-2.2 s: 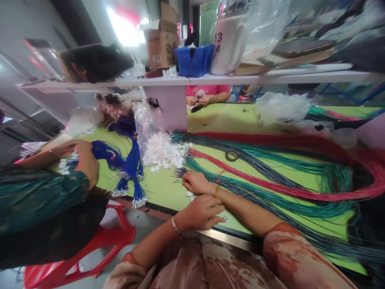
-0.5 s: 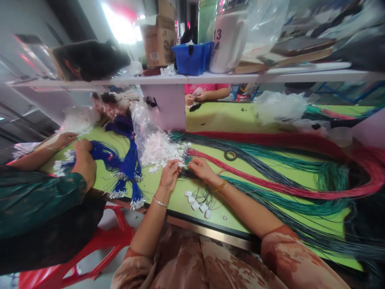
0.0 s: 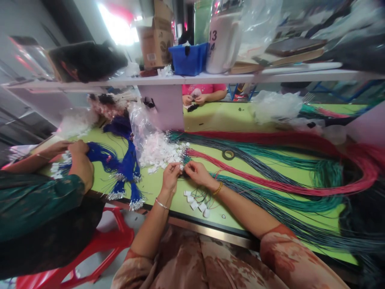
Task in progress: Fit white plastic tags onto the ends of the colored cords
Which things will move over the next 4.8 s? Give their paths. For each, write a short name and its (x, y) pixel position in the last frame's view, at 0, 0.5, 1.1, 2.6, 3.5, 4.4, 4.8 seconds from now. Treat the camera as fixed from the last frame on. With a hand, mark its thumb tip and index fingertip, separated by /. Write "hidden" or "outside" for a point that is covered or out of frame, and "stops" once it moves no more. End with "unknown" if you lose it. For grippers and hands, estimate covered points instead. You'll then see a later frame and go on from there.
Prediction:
left hand: (182, 166)/(180, 165) (180, 167)/(179, 167) (178, 166)/(178, 165) (184, 167)/(182, 167) (185, 159)/(184, 160) (185, 161)/(185, 161) (189, 163)/(188, 163)
right hand: (185, 169)/(187, 172) (189, 160)/(190, 161) (186, 163)/(187, 166) (186, 168)/(187, 170) (188, 151)/(188, 152) (194, 166)/(194, 169) (192, 167)/(195, 172)

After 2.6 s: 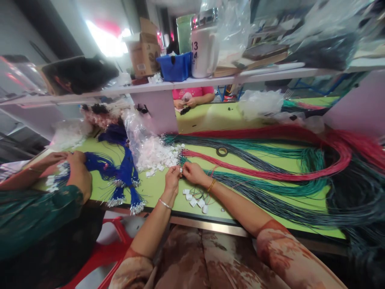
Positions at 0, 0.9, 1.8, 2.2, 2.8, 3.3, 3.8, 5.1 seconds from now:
white plastic tag: (181, 170) (182, 163) (182, 165) (185, 167) (202, 185) (221, 207) stops
white plastic tag: hidden hidden hidden hidden hidden hidden (158, 159) (178, 163)
left hand: (181, 167)/(180, 168) (182, 160)/(180, 161) (182, 162)/(181, 162) (186, 164)/(185, 164) (208, 183)/(211, 182) (175, 167)/(177, 169) (163, 160)/(161, 156) (178, 163)/(177, 161)
right hand: (183, 168)/(184, 171) (183, 152)/(184, 153) (190, 165)/(191, 169) (188, 167)/(192, 171) (189, 162)/(191, 167) (185, 173)/(186, 174) (187, 167)/(187, 169) (182, 165)/(185, 167)

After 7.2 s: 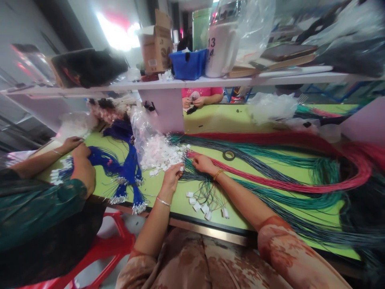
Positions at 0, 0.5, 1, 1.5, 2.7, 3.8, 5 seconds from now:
left hand: (182, 167)/(183, 165) (184, 167)/(184, 165) (182, 166)/(183, 164) (182, 165)/(181, 164) (188, 168)/(188, 167) (188, 167)/(188, 165) (208, 191)/(212, 188)
right hand: (194, 163)/(195, 165) (194, 162)/(196, 163) (188, 162)/(189, 164) (190, 169)/(192, 172) (195, 151)/(195, 153) (192, 169)/(195, 172) (194, 172)/(193, 174)

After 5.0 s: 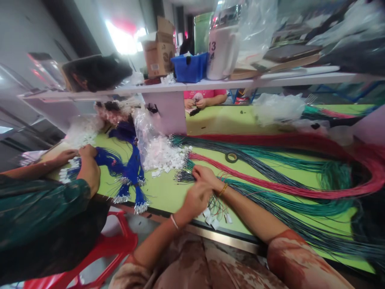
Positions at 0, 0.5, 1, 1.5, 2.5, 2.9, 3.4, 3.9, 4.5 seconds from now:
white plastic tag: hidden (177, 163) (187, 168) (188, 172) (186, 181) (185, 173) (190, 172) stops
left hand: (208, 193)/(213, 189) (179, 167)/(179, 164) (188, 167)/(187, 166) (189, 172)/(187, 171) (187, 181)/(189, 183) (187, 173)/(187, 174) (191, 170)/(189, 169) stops
right hand: (195, 174)/(194, 175) (194, 172)/(194, 174) (194, 171)/(195, 174) (191, 175)/(193, 178) (193, 170)/(193, 167) (195, 166)/(197, 168) (189, 159)/(190, 160) (196, 169)/(200, 173) (193, 173)/(196, 177)

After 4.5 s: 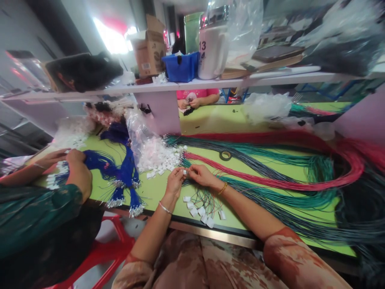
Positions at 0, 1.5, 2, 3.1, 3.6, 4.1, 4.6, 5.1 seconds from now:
white plastic tag: (185, 172) (181, 172) (185, 172) (205, 211) stops
white plastic tag: hidden hidden hidden hidden (168, 169) (178, 167) (180, 168) (182, 173)
left hand: (185, 170)/(184, 170) (183, 170)/(183, 169) (186, 170)/(186, 169) (185, 175)/(189, 174) (170, 170)/(170, 167) (178, 166)/(178, 164) (180, 167)/(181, 166) (183, 170)/(183, 171)
right hand: (189, 173)/(192, 177) (188, 165)/(191, 168) (191, 172)/(194, 174) (188, 178)/(188, 180) (190, 172)/(190, 174) (185, 168)/(187, 171) (186, 169)/(188, 173) (184, 174)/(187, 178)

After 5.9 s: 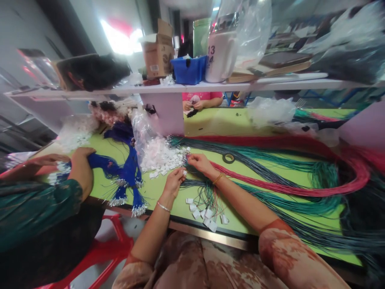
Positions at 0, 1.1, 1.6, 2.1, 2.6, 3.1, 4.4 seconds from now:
left hand: (185, 170)/(185, 170) (188, 171)/(187, 170) (188, 171)/(188, 170) (189, 171)/(189, 171) (186, 170)/(186, 169) (189, 171)/(188, 171) (167, 176)/(167, 176)
right hand: (188, 162)/(189, 164) (191, 175)/(192, 178) (199, 158)/(201, 160) (196, 156)/(197, 158) (192, 168)/(193, 170) (192, 175)/(194, 177) (192, 179)/(191, 180)

